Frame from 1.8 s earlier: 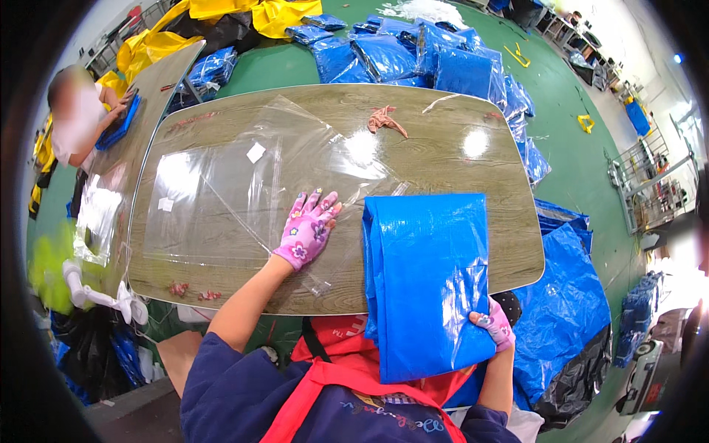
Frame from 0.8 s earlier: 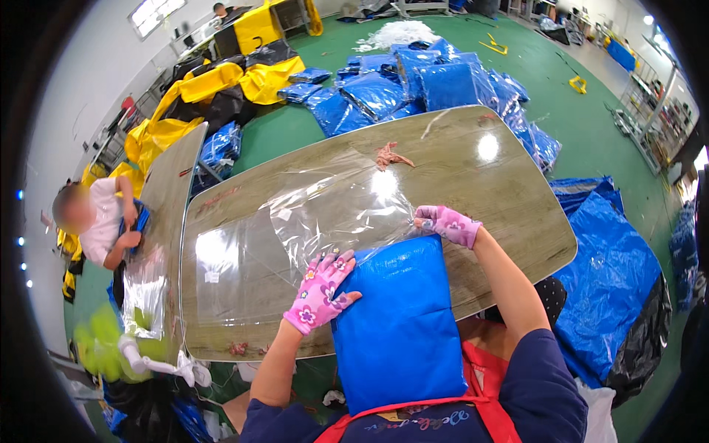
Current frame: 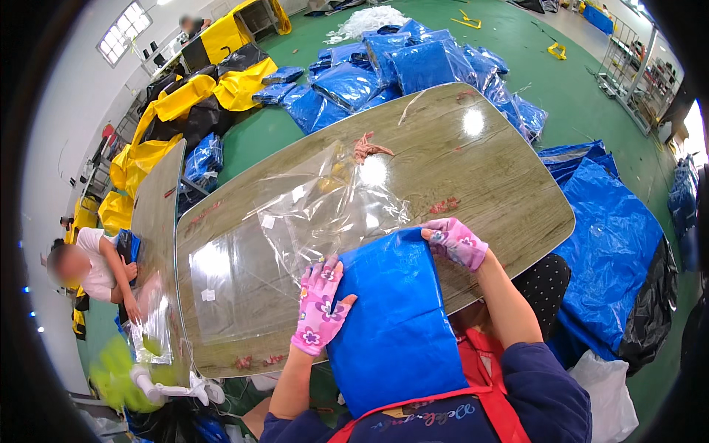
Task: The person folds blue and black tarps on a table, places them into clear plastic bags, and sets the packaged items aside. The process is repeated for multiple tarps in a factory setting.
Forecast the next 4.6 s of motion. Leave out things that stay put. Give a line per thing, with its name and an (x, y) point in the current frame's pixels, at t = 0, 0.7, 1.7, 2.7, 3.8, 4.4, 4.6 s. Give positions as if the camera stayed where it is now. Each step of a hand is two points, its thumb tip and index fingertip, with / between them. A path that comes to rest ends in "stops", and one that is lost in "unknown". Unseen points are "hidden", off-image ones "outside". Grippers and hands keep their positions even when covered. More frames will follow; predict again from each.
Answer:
folded blue tarp: (393, 321) (395, 322) (414, 322) (437, 231) (515, 141) (547, 246) (546, 262)
clear plastic bag: (335, 208) (350, 210) (405, 255) (420, 210) (511, 138) (549, 232) (551, 250)
left hand: (354, 298)/(339, 263) (357, 294)/(346, 265) (361, 286)/(349, 271) (387, 285)/(391, 254) (508, 300)/(510, 275) (490, 269)/(472, 199) (416, 225)/(450, 203)
right hand: (420, 230)/(412, 234) (434, 256)/(439, 263) (452, 265)/(449, 256) (532, 284)/(519, 261) (590, 235)/(584, 214) (624, 236)/(608, 203) (634, 214)/(615, 201)

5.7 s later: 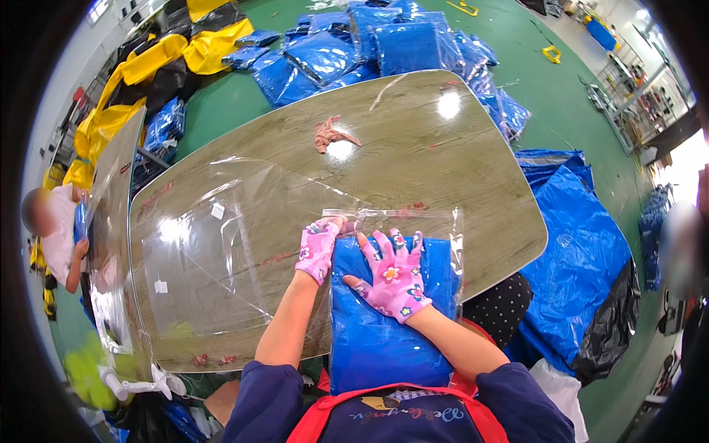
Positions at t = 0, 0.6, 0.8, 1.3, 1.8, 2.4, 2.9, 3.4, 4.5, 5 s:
folded blue tarp: (393, 310) (398, 306) (388, 298) (374, 300) (378, 310) (391, 314) (304, 56) (390, 6) stops
clear plastic bag: (393, 297) (397, 294) (387, 290) (372, 290) (378, 310) (391, 314) (304, 56) (390, 6) stops
blue and black tarp: (582, 266) (582, 266) (582, 266) (582, 266) (582, 266) (582, 266) (581, 274) (613, 266) (371, 241) (334, 171)
left hand: (337, 216)/(345, 220) (328, 221)/(340, 222) (296, 220)/(315, 217) (266, 241)/(287, 232) (305, 282)/(317, 279) (427, 305)/(412, 271) (271, 31)/(269, 13) (435, 152)/(430, 158) (305, 288)/(291, 239) (428, 272)/(431, 236)
right hand: (349, 275)/(363, 234) (380, 162)/(383, 157) (564, 95)/(555, 85) (490, 214)/(468, 211) (475, 289)/(470, 283) (493, 290)/(495, 253) (504, 276)/(516, 262) (629, 221)/(623, 215) (446, 313)/(450, 292) (402, 69)/(416, 46)

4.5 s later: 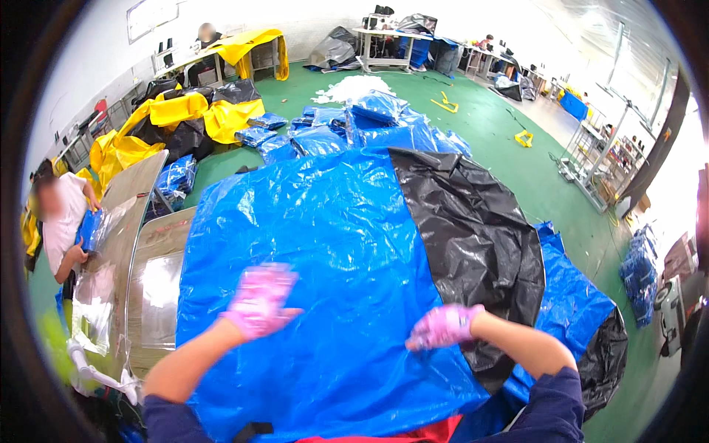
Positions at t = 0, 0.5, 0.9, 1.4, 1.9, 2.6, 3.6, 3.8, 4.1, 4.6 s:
blue and black tarp: (349, 282) (324, 238) (322, 315) (315, 286) (300, 325) (371, 302) (367, 288) (361, 299) (371, 311) (381, 286)
left hand: (292, 317)/(287, 275) (395, 315)/(398, 288) (369, 300)/(364, 274) (314, 315)/(305, 293) (308, 386)/(305, 362) (331, 328)/(321, 297) (321, 248)/(313, 249) (318, 248)/(310, 248) (327, 246)/(320, 245) (313, 238)/(308, 227)
right hand: (411, 345)/(416, 333) (382, 162)/(395, 143) (464, 326)/(440, 314) (434, 309)/(405, 294) (448, 360)/(422, 338) (435, 269)/(444, 254) (516, 223)/(513, 223) (488, 225)/(489, 226) (527, 238)/(530, 245) (456, 295)/(458, 261)

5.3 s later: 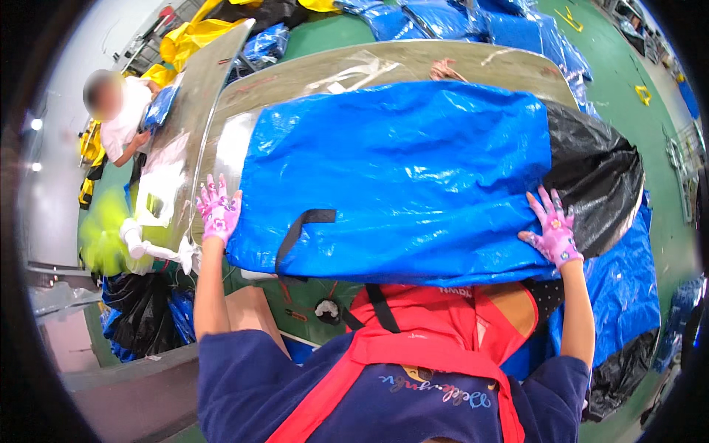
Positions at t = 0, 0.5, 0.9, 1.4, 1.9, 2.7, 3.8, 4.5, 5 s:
blue and black tarp: (415, 183) (461, 185) (479, 183) (443, 186) (466, 183) (512, 184) (518, 194) (504, 196) (442, 156)
left hand: (243, 196)/(224, 174) (499, 182)/(521, 151) (508, 236)/(531, 228) (238, 215)/(244, 202) (270, 161)/(259, 149) (549, 209)/(555, 172) (545, 213)/(553, 172) (545, 219)/(552, 179) (526, 213)/(537, 182)
right hand: (520, 238)/(533, 196) (547, 278)/(543, 259) (539, 170)/(552, 174) (545, 166)/(558, 174) (541, 172)/(557, 184) (586, 193)/(595, 203) (626, 215)/(628, 207) (626, 252)/(615, 238) (528, 218)/(520, 188)

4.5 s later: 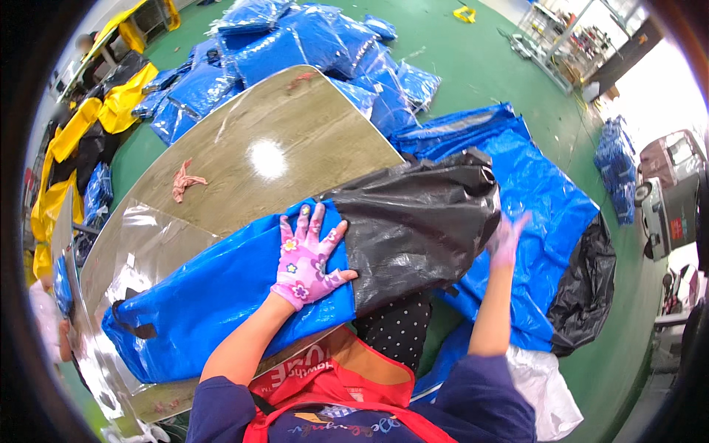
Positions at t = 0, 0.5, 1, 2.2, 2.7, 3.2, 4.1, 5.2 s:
blue and black tarp: (310, 266) (209, 289) (197, 316) (247, 275) (248, 289) (304, 251) (332, 277) (218, 372)
clear plastic bag: (155, 249) (155, 249) (155, 249) (155, 249) (155, 249) (155, 249) (190, 269) (154, 259)
left hand: (358, 274)/(347, 222) (337, 275)/(330, 236) (137, 348)/(128, 350) (283, 254)/(264, 215) (267, 242)/(275, 206) (268, 318)/(241, 276) (204, 293)/(199, 270) (175, 327)/(173, 306)
right hand: (511, 214)/(490, 204) (293, 330)/(260, 312) (246, 370)/(220, 326) (249, 370)/(247, 356) (307, 343)/(291, 303) (361, 310)/(382, 283) (374, 308)/(380, 288) (201, 275)/(209, 266)

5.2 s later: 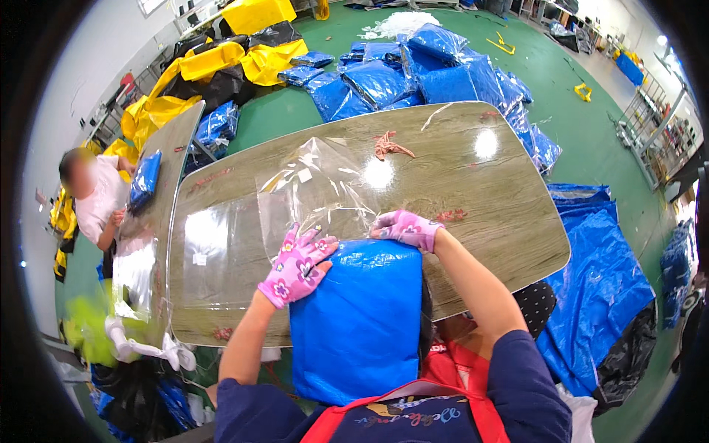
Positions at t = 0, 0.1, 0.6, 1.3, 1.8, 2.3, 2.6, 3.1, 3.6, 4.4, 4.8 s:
blue and black tarp: (357, 321) (358, 320) (368, 322) (402, 323) (407, 320) (408, 326) (411, 320) (414, 323) (408, 316) stops
clear plastic bag: (321, 199) (336, 192) (376, 196) (411, 204) (427, 208) (422, 217) (425, 215) (443, 226) (432, 241) stops
left hand: (331, 265)/(338, 245) (330, 267)/(336, 245) (323, 255)/(308, 237) (368, 268)/(358, 261) (364, 287)/(354, 278) (373, 296)/(367, 289) (370, 301)/(364, 291) (377, 305)/(366, 288) (360, 326)/(341, 298) (363, 345)/(356, 327) (363, 346)/(355, 324)
right hand: (383, 228)/(383, 226) (389, 228)/(388, 227) (418, 269)/(422, 243) (474, 274)/(474, 261) (458, 289)/(464, 287) (470, 309)/(471, 297) (474, 278)/(472, 264) (462, 302)/(467, 291) (445, 357)/(469, 333) (447, 357)/(470, 334) (442, 355)/(459, 340)

